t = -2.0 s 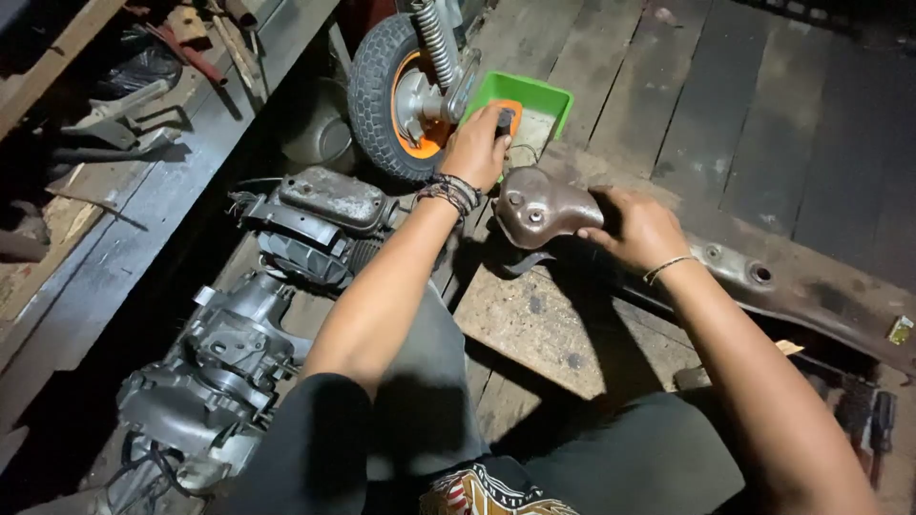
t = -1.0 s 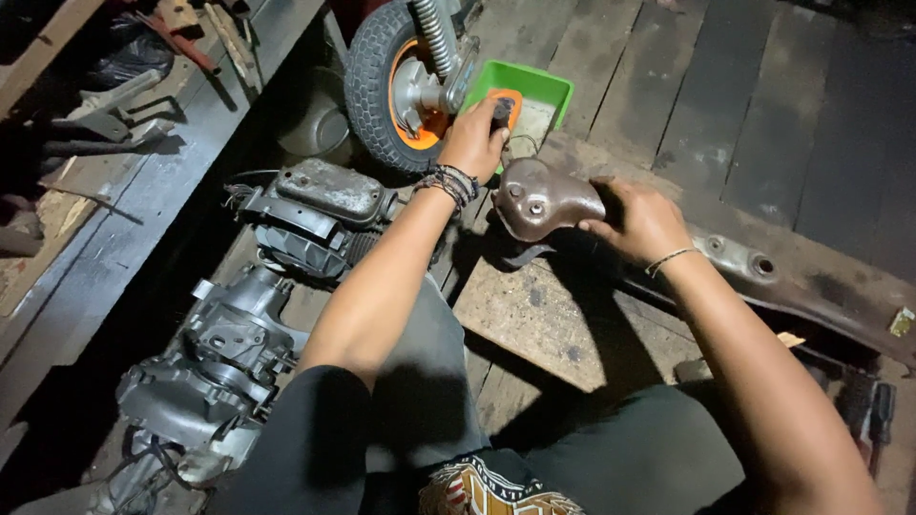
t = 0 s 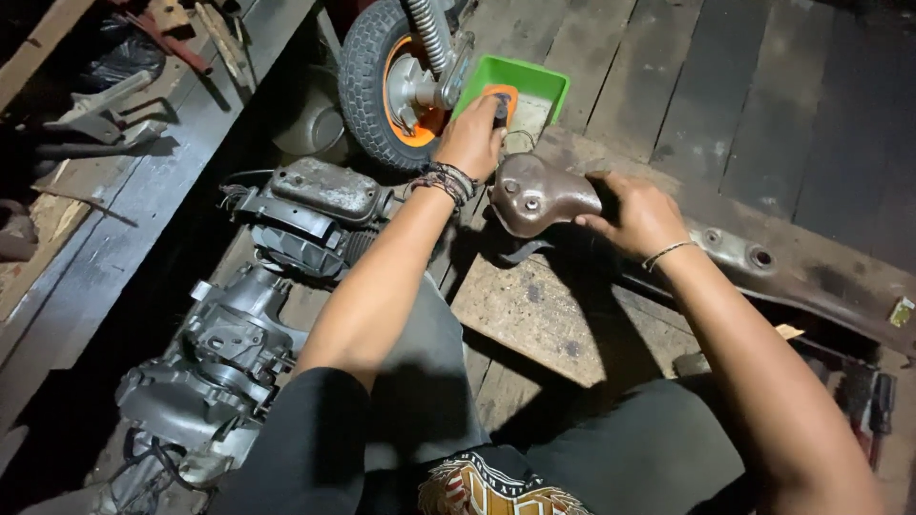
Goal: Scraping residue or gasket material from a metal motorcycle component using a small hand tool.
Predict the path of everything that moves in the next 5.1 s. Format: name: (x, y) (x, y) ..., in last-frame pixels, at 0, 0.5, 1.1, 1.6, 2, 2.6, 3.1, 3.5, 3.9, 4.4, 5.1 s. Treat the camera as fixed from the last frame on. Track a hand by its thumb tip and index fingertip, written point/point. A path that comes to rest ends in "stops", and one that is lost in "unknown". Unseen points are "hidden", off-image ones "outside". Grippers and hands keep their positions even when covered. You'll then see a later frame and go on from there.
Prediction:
small dark abrasive stick: (501, 109) (490, 105) (492, 107) (491, 107) (490, 108) (493, 110) (491, 104) (482, 97) (489, 111) (500, 118) (475, 96)
left hand: (499, 128)/(500, 107) (494, 116)/(489, 96) (495, 122)/(493, 88) (494, 119)/(489, 89) (496, 119)/(487, 97) (496, 127)/(491, 90) (497, 114)/(495, 94) (493, 109)/(489, 95) (493, 122)/(489, 92) (507, 134)/(504, 116) (491, 106)/(488, 95)

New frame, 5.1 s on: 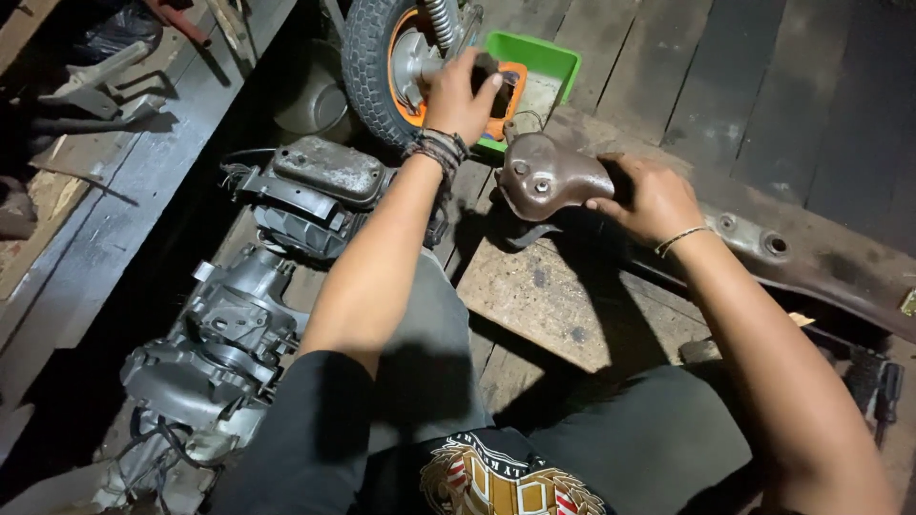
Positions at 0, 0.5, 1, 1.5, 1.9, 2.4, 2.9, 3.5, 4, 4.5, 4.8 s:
small dark abrasive stick: (484, 70) (482, 63) (507, 75) (508, 67) (515, 99) (503, 75) (504, 81) (510, 68) (501, 71) (514, 63) (520, 100)
left hand: (501, 81)/(497, 70) (492, 70)/(490, 58) (509, 88)/(508, 62) (511, 81)/(511, 59) (516, 116)/(519, 91) (510, 85)/(509, 69) (508, 90)/(507, 72) (512, 80)/(511, 50) (507, 80)/(507, 57) (516, 78)/(519, 42) (514, 119)/(523, 92)

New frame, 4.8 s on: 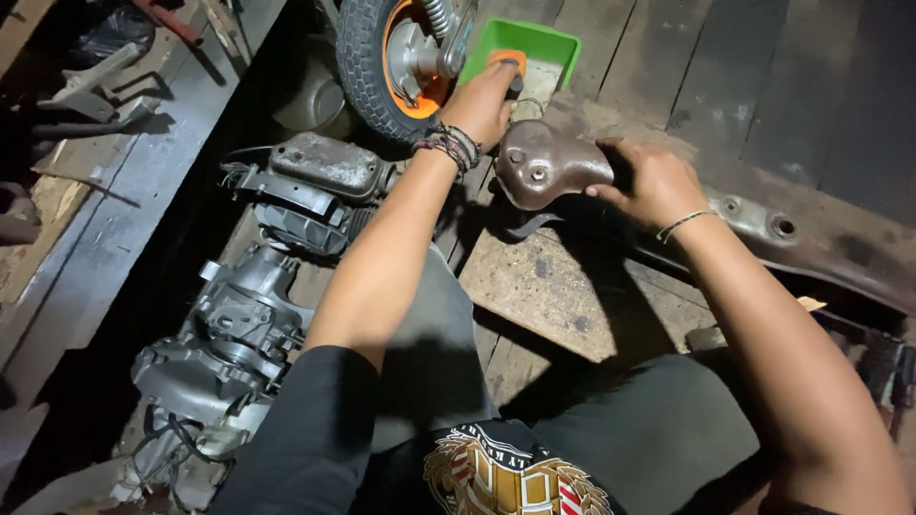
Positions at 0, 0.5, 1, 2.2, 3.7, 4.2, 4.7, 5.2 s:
small dark abrasive stick: (515, 86) (507, 75) (503, 75) (500, 73) (496, 71) (494, 74) (484, 36) (504, 69)
left hand: (510, 105)/(518, 77) (506, 92)/(509, 57) (504, 89)/(508, 52) (509, 86)/(500, 52) (502, 80)/(503, 59) (500, 87)/(501, 53) (495, 48)/(490, 9) (510, 81)/(509, 56)

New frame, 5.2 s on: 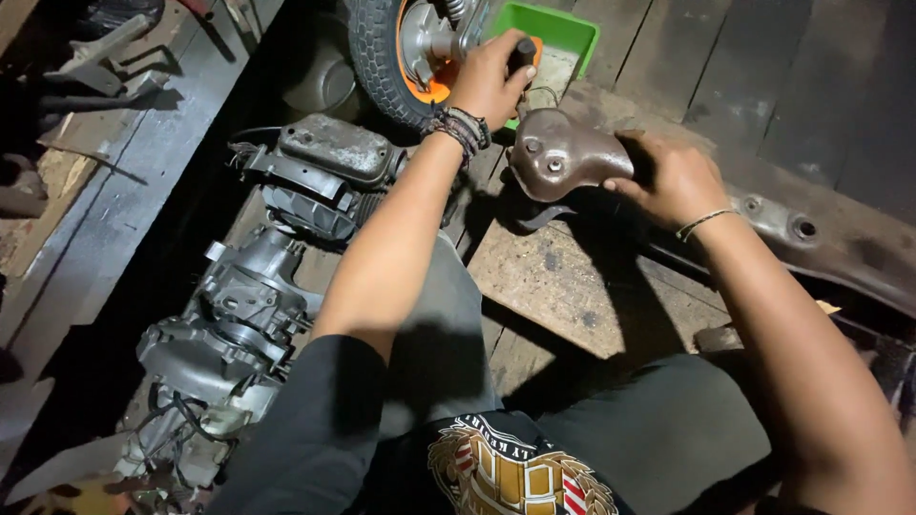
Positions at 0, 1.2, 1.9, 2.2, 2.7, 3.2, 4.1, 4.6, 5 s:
long brown metal motorcycle fork part: (749, 215) (746, 211) (745, 209) (738, 211) (730, 203) stops
small dark abrasive stick: (522, 54) (573, 76) (626, 134) (631, 153) (588, 182) (583, 185) stops
left hand: (528, 66)/(528, 40) (582, 75)/(584, 52) (594, 108)/(583, 59) (546, 170)/(550, 84) (542, 183)/(548, 97) (539, 187)/(550, 97) stops
right hand: (607, 185)/(622, 132) (602, 181)/(628, 119) (620, 154)/(632, 115) (616, 162)/(646, 126) (594, 199)/(588, 164) (597, 201)/(581, 169) stops

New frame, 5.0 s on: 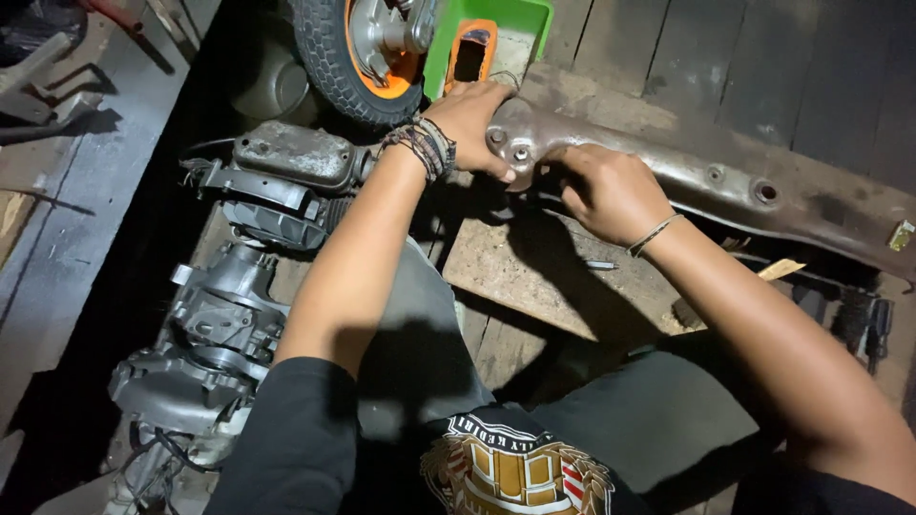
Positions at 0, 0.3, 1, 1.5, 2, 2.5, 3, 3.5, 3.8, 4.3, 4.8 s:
right hand: (568, 190)/(548, 154) (569, 191)/(557, 161) (563, 194)/(553, 162) (564, 195)/(556, 165) (560, 192)/(550, 162) (557, 200)/(548, 172) (556, 199)/(547, 175) (565, 186)/(550, 160) (565, 189)/(549, 162) (563, 195)/(555, 165) (563, 185)/(548, 157)

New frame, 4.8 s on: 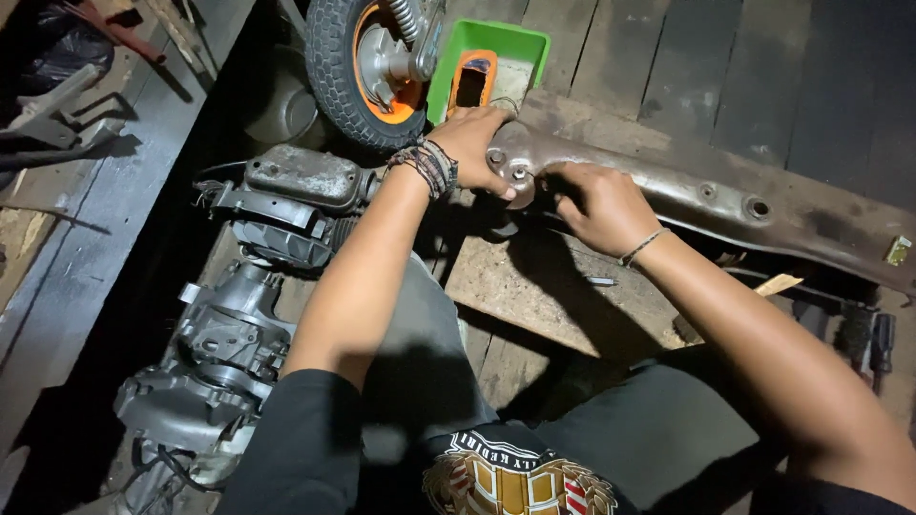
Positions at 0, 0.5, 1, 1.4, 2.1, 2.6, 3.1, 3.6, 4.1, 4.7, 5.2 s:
right hand: (560, 202)/(546, 175) (564, 206)/(548, 177) (557, 202)/(547, 178) (566, 203)/(546, 174) (559, 196)/(544, 172) (554, 197)/(542, 171) (559, 203)/(552, 170) (557, 196)/(542, 177) (564, 191)/(553, 162) (557, 193)/(548, 169) (559, 183)/(546, 165)

